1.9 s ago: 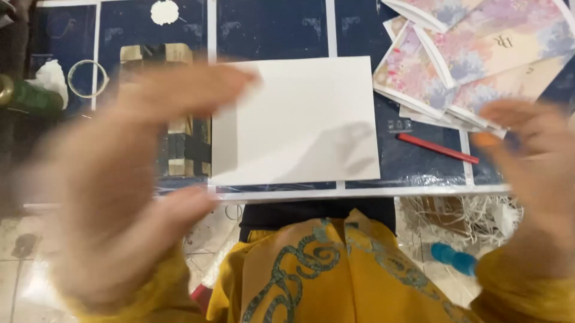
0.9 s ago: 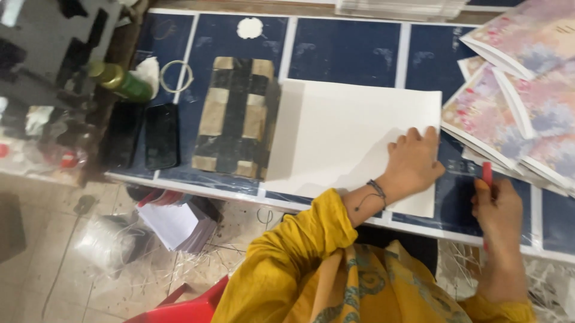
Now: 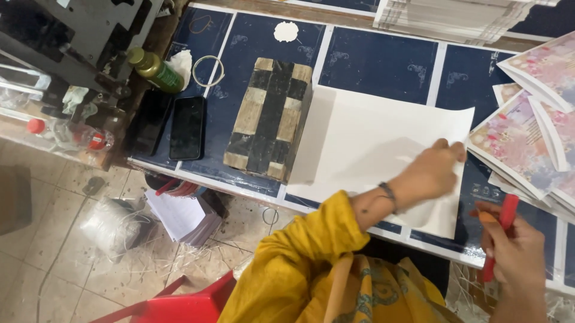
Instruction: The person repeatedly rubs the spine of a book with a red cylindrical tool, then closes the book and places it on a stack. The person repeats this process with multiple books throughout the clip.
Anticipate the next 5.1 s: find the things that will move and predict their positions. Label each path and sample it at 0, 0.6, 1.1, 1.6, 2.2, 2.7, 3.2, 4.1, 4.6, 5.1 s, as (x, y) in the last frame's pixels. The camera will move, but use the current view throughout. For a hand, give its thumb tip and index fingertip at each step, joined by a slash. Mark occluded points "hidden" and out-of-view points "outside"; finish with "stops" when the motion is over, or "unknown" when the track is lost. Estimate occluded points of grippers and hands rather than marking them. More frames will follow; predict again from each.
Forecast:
red cylindrical tool: (499, 238) (376, 170) (371, 168) (394, 187) (410, 120) (383, 224) (525, 217) (543, 249) (550, 262) (472, 206)
floral printed cover sheet: (379, 160) (338, 146) (340, 146) (338, 146) (340, 148) (337, 148) (467, 133) outside stops
floral printed cover sheet: hidden (403, 151) (403, 151) (403, 151) (403, 151) (403, 151) (403, 151) (403, 151) (401, 158) (375, 157)
left hand: (440, 177)/(463, 165) (330, 169)/(338, 140) (341, 152)/(348, 126) (364, 157)/(368, 131) (353, 161)/(360, 128) (345, 155)/(353, 132) (375, 148)/(374, 136) (465, 196)/(463, 169) (457, 190)/(469, 174) (403, 169)/(424, 153)
right hand: (482, 218)/(477, 211) (341, 165)/(354, 136) (344, 164)/(350, 135) (386, 191)/(381, 168) (392, 109)/(381, 95) (374, 217)/(365, 198) (485, 194)/(502, 207) (516, 219)/(514, 215) (534, 234)/(522, 225) (444, 194)/(446, 189)

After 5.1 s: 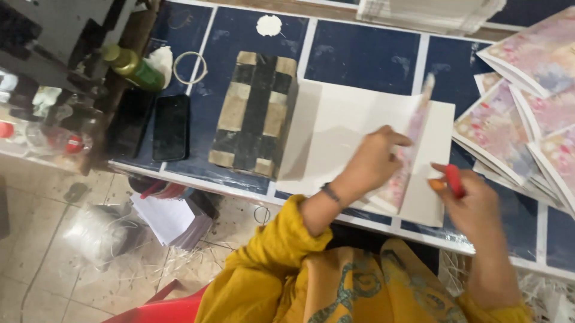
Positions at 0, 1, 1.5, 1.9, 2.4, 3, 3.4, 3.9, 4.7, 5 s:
red cylindrical tool: (458, 193) (373, 158) (384, 167) (382, 153) (368, 189) outside (541, 225) (533, 222) (361, 160) (364, 161)
floral printed cover sheet: (364, 148) (315, 132) (323, 133) (328, 140) (332, 136) (550, 143) stops
floral printed cover sheet: (431, 157) (431, 157) (431, 157) (431, 157) (431, 157) (431, 157) (363, 148) (363, 143) (328, 140) (328, 139)
left hand: (391, 160)/(411, 143) (345, 150)/(335, 122) (340, 151)/(347, 127) (332, 154)/(339, 124) (335, 144)/(338, 126) (448, 182)/(440, 161) (450, 183)/(443, 159) (422, 161)/(435, 163) (323, 157)/(331, 131) (328, 148)/(336, 125)
right hand: (431, 183)/(434, 178) (361, 161)/(358, 124) (360, 161)/(364, 158) (353, 131)/(369, 149) (345, 167)/(356, 180) (574, 199)/outside (523, 200)/(518, 194) (517, 197)/(510, 190) (331, 160)/(336, 129) (335, 162)/(340, 132)

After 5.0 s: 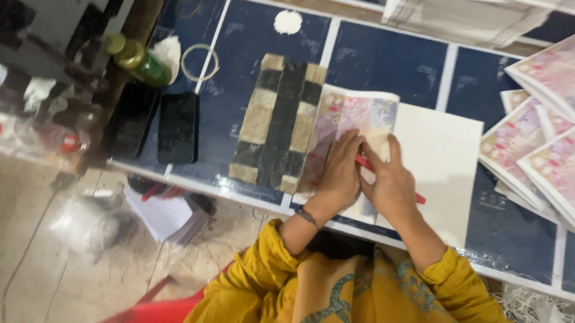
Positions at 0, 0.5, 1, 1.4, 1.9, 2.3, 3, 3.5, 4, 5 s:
red cylindrical tool: (390, 179) (388, 181) (410, 231) (424, 124) (408, 226) (426, 208) outside (526, 237) (390, 184) (386, 184)
floral printed cover sheet: (350, 153) (350, 152) (352, 150) (348, 151) (349, 155) (385, 151) (554, 171) stops
floral printed cover sheet: (436, 170) (436, 170) (436, 170) (436, 170) (436, 170) (436, 170) (436, 170) (392, 164) (353, 157) (347, 152)
left hand: (353, 164)/(362, 140) (360, 167)/(360, 139) (368, 169)/(380, 141) (360, 171)/(366, 141) (354, 173)/(362, 141) (385, 164)/(388, 145) (473, 204)/(474, 187) (428, 184)/(459, 166) (340, 183)/(344, 152) (356, 163)/(365, 140)
right hand: (358, 178)/(366, 147) (362, 176)/(364, 145) (379, 228)/(373, 208) (385, 188)/(380, 170) (398, 223)/(387, 202) (403, 190)/(410, 196) outside (498, 212)/(495, 201) (349, 171)/(367, 143) (355, 167)/(365, 146)

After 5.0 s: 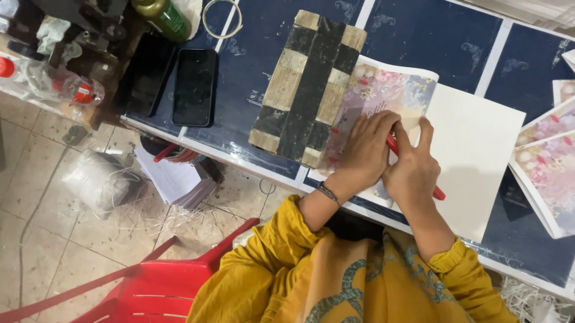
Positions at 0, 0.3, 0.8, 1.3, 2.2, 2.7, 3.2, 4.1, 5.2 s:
red cylindrical tool: (415, 168) (443, 166) (435, 201) (448, 126) (544, 216) outside (559, 234) (409, 166) (453, 115)
floral printed cover sheet: (377, 130) (376, 131) (371, 128) (370, 131) (483, 135) outside stops
floral printed cover sheet: (472, 157) (472, 157) (472, 157) (472, 157) (472, 157) (472, 157) (408, 141) (376, 131) (371, 132)
left hand: (384, 143)/(398, 118) (408, 156)/(408, 119) (392, 149)/(405, 120) (386, 149)/(398, 122) (421, 144)/(426, 134) (495, 198)/(501, 185) (469, 175)/(493, 161) (371, 144)/(387, 117) (386, 148)/(399, 117)
right hand: (384, 147)/(398, 125) (437, 166)/(443, 127) (411, 196)/(395, 177) (432, 115)/(425, 96) (517, 194)/(517, 205) outside (531, 208)/(531, 194) (378, 156)/(386, 126) (435, 109)/(422, 88)

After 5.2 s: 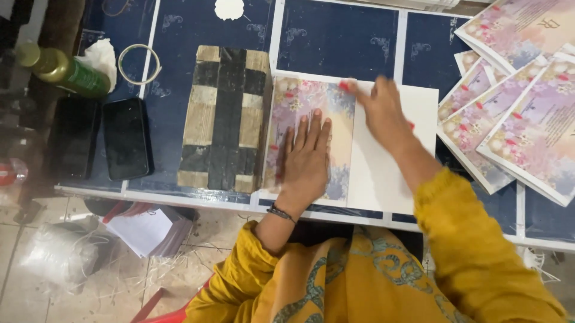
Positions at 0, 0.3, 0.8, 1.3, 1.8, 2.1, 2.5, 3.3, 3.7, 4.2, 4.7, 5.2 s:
red cylindrical tool: (377, 106) (370, 179) (361, 183) outside (504, 192) (515, 202) (512, 202) (538, 219) (541, 222) (544, 226) (479, 193) (349, 165)
floral printed cover sheet: (310, 139) (311, 141) (314, 139) outside (484, 38) stops
floral printed cover sheet: (386, 166) (386, 166) (386, 166) (386, 166) (386, 166) (386, 166) (386, 166) (375, 152) (370, 149) (377, 152) (353, 150) (305, 146)
left hand: (326, 152)/(329, 121) (324, 158)/(325, 121) (316, 149)/(313, 123) (447, 165)/(435, 148) (438, 165)/(433, 149) (437, 170)/(435, 145) (442, 171)/(439, 141) (440, 172)/(443, 165) (441, 173)/(440, 160) (447, 166)/(447, 165) (400, 149)/(415, 135) (300, 161)/(299, 133)
right hand: (361, 104)/(344, 89) (332, 167)/(356, 181) (334, 171)/(341, 179) outside (482, 171)/(481, 165) (490, 179)/(483, 172) (489, 179)/(482, 172) (523, 197)/(510, 188) (527, 199)/(514, 190) (529, 205)/(517, 194) (452, 177)/(447, 166) (309, 161)/(322, 130)

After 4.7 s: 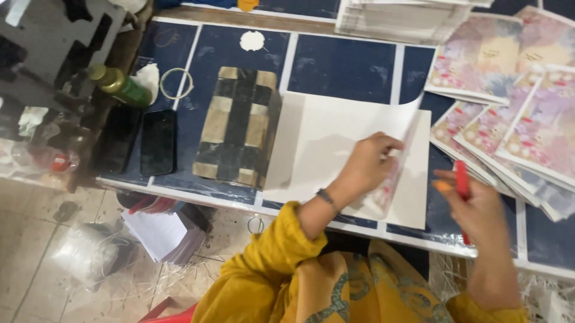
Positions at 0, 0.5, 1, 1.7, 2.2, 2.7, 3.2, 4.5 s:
red cylindrical tool: (464, 202) (343, 171) (344, 172) (364, 164) (360, 206) (357, 192) outside (354, 171)
floral printed cover sheet: (341, 153) (311, 149) (315, 152) (316, 158) (317, 156) (308, 149) (549, 141) (549, 141)
floral printed cover sheet: (411, 179) (411, 179) (411, 179) (411, 179) (411, 179) (411, 179) (411, 179) (324, 150)
left hand: (390, 159)/(403, 147) (299, 164)/(299, 140) (324, 151)/(321, 134) (322, 164)/(325, 135) (320, 164)/(323, 135) (333, 157)/(336, 142) (428, 182)/(423, 169) (301, 149)/(304, 128)
right hand: (437, 186)/(435, 177) (307, 166)/(320, 140) (321, 170)/(321, 143) (331, 152)/(355, 166) (329, 195)/(346, 203) (335, 177)/(345, 187) outside (323, 168)/(335, 139)

